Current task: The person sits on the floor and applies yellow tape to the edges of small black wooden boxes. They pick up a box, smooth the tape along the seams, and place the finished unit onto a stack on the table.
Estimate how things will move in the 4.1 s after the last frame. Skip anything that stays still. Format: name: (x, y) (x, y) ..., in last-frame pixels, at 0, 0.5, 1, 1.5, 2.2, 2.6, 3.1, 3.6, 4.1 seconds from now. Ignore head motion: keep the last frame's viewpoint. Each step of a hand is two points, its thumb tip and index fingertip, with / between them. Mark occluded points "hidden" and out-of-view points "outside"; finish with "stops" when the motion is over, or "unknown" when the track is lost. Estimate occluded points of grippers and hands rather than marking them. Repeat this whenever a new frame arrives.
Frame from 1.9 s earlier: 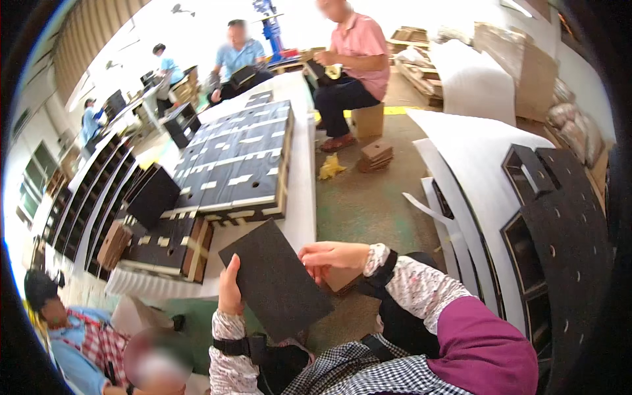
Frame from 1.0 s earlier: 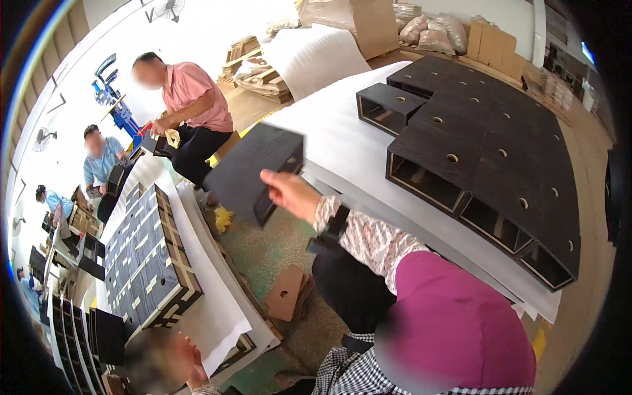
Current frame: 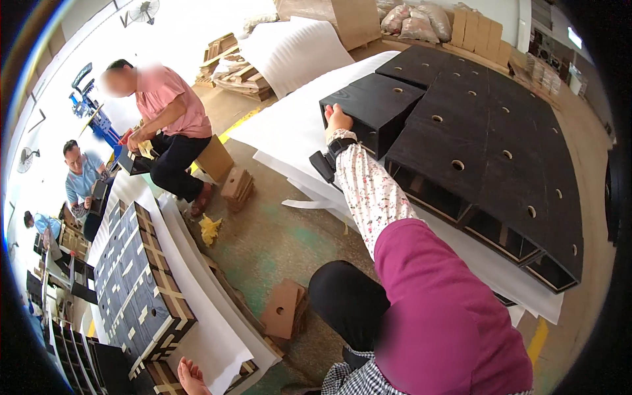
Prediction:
plain black wooden box: (360, 114) (369, 112) (355, 111) (355, 111) (355, 111) (355, 111) (372, 106) (343, 118) hidden
black wooden box with round hole: (392, 90) (392, 90) (396, 89) (376, 83) (380, 82) (385, 84) (391, 86) hidden hidden
left hand: (182, 364)/(184, 358) (183, 366)/(185, 360) (187, 363)/(188, 357) (194, 367)/(196, 364) (202, 374)/(204, 372) (203, 369)/(203, 366) (198, 355)/(200, 351) (197, 372)/(200, 368) (197, 369)/(199, 362)
right hand: (336, 103)/(331, 107) (351, 100)/(342, 105) (343, 82)/(345, 85) (386, 94)/(392, 89) (390, 93)/(396, 85) (339, 113)/(340, 96) (332, 108)/(326, 100) (334, 107)/(336, 106) (129, 291)/(127, 301)

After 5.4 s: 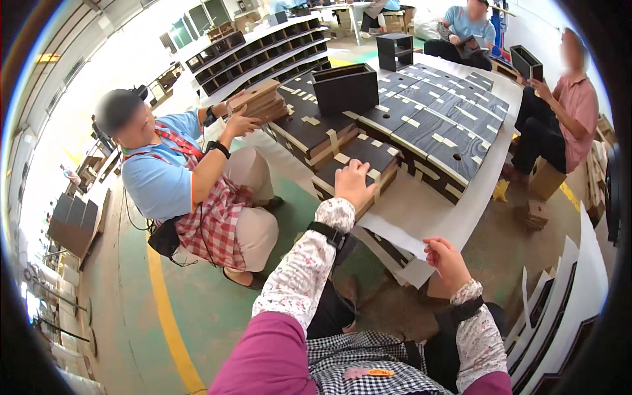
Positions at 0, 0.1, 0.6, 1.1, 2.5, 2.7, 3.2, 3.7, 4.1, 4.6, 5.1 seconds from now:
taped black wooden box: (359, 170) (380, 187) (399, 194) (396, 195) (392, 195) (389, 195) (396, 196) (399, 196) stops
brown board with round hole: (383, 185) (405, 204) hidden hidden hidden hidden (418, 221) (420, 218) (413, 220) (410, 222) (405, 210)
left hand: (375, 185)/(367, 164) (391, 209)/(389, 186) (403, 220)/(404, 200) (405, 220)/(403, 200) (406, 223)/(406, 202) (407, 222)/(404, 202) (405, 223)/(402, 195) (407, 218)/(400, 193) (405, 215)/(399, 187) (402, 215)/(401, 188) (396, 192)/(398, 173)
right hand: (434, 241)/(426, 241) (438, 238)/(434, 235) (411, 213)/(416, 204) (410, 212)/(416, 210) (413, 211)/(419, 210) (414, 210)/(417, 207) (416, 252)/(422, 251) (408, 224)/(409, 237) (405, 229)/(402, 240) (401, 236)/(396, 245) (401, 264)/(405, 262)

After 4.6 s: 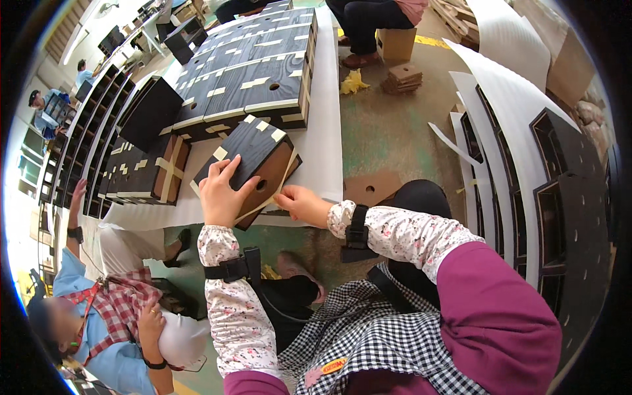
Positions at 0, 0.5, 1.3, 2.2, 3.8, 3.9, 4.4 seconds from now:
taped black wooden box: (247, 166) (246, 164) (259, 166) (261, 155) (266, 171) (264, 171) (252, 171)
brown board with round hole: (267, 180) (254, 174) (287, 177) (305, 166) (376, 199) stops
wad of yellow masking tape: (274, 197) (281, 194) (268, 244) (272, 194) (340, 167) (337, 167) (331, 153)
left hand: (255, 180)/(237, 159) (233, 166)/(226, 147) (276, 174)/(254, 152) (274, 172)/(253, 151) (254, 202)/(261, 166) (250, 204)/(257, 168) (233, 203)/(244, 168)
right hand: (274, 197)/(280, 207) (298, 219)/(300, 213) (280, 260)/(278, 251) (278, 214)/(279, 204) (346, 189)/(355, 181) (344, 189)/(351, 181) (337, 173)/(322, 154)

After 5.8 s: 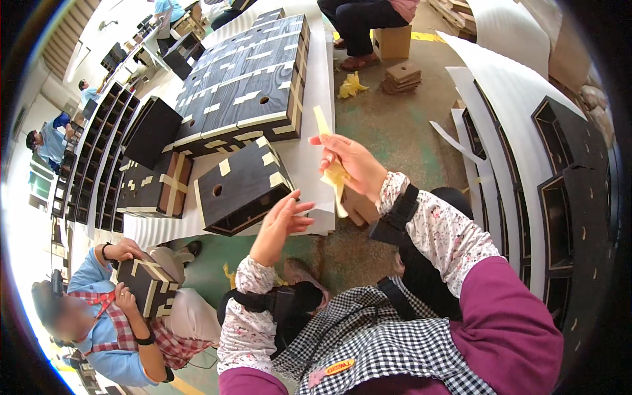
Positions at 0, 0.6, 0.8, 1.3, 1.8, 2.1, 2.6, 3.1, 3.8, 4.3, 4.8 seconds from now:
taped black wooden box: (244, 186) (246, 179) (238, 179) (236, 180) (233, 180) (225, 184) (229, 186) (222, 183) (217, 184) (225, 181) (216, 185)
wad of yellow masking tape: (334, 173) (326, 184) (316, 188) (308, 191) (306, 189) (242, 181) (277, 217) (302, 196) (244, 163) (275, 192) (303, 200)
left hand: (288, 201)/(300, 195) (236, 197)/(241, 196) (224, 191)/(233, 199) (260, 207)/(247, 199) (262, 206)/(246, 195) (265, 215)/(236, 183) (265, 214)/(238, 181) (262, 193)/(249, 180) (263, 199)/(229, 172) (265, 199)/(233, 171) (263, 198)/(249, 180)
right hand: (323, 140)/(309, 148) (308, 169)/(303, 175) (304, 178)/(300, 180) (298, 184)/(296, 185) (298, 183)/(297, 185) (261, 186)/(258, 181) (301, 223)/(297, 220) (309, 198)/(311, 195) (257, 176)/(257, 170) (294, 205)/(289, 203) (307, 193)/(314, 192)

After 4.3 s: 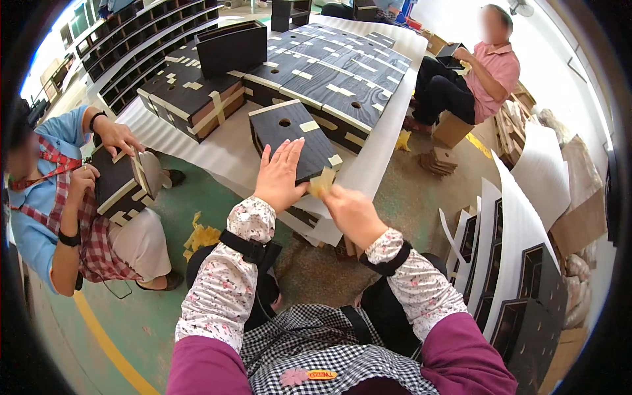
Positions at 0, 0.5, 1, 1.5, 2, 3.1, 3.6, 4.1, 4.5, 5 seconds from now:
taped black wooden box: (293, 143) (285, 141) (285, 140) (286, 139) (291, 143) (273, 164) (309, 162) (304, 159) stops
wad of yellow masking tape: (322, 184) (338, 206) (348, 179) (318, 139) (329, 231) (344, 181) (355, 176) (350, 176) (351, 175) (355, 167)
left hand: (307, 183)/(301, 140) (311, 182)/(311, 158) (317, 172)/(315, 161) (304, 178)/(303, 142) (304, 178)/(307, 144) (245, 155)/(248, 147) (302, 175)/(304, 153) (303, 176)/(300, 155) (300, 176)/(297, 158) (288, 183)/(286, 151)
right hand: (332, 206)/(328, 201) (350, 203)/(348, 206) (360, 187)/(353, 187) (325, 161)/(325, 158) (342, 233)/(344, 233) (355, 176)/(349, 168) (361, 173)/(357, 164) (358, 176)/(353, 169) (360, 175)/(354, 170) (366, 169)/(364, 166)

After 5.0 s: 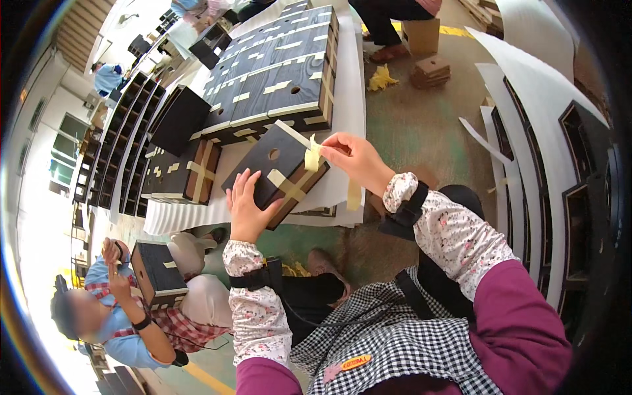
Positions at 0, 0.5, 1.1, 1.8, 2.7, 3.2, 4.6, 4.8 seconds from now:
taped black wooden box: (275, 172) (272, 173) (271, 172) (270, 174) (275, 167) (276, 165) (262, 170) (265, 170)
wad of yellow masking tape: (313, 155) (266, 157) (265, 155) (247, 120) (308, 199) (314, 207) (320, 162) (311, 160)
left hand: (278, 200)/(259, 175) (281, 198)/(258, 172) (281, 195)/(258, 171) (281, 192)/(257, 168) (286, 188)/(257, 163) (284, 181)/(256, 152) (260, 180)/(246, 147) (264, 180)/(248, 149)
right hand: (323, 149)/(322, 147) (278, 177)/(277, 172) (277, 174)/(274, 168) (271, 138)/(269, 133) (320, 210)/(324, 199) (329, 214)/(330, 214) (314, 187)/(327, 151) (311, 172)/(320, 138)

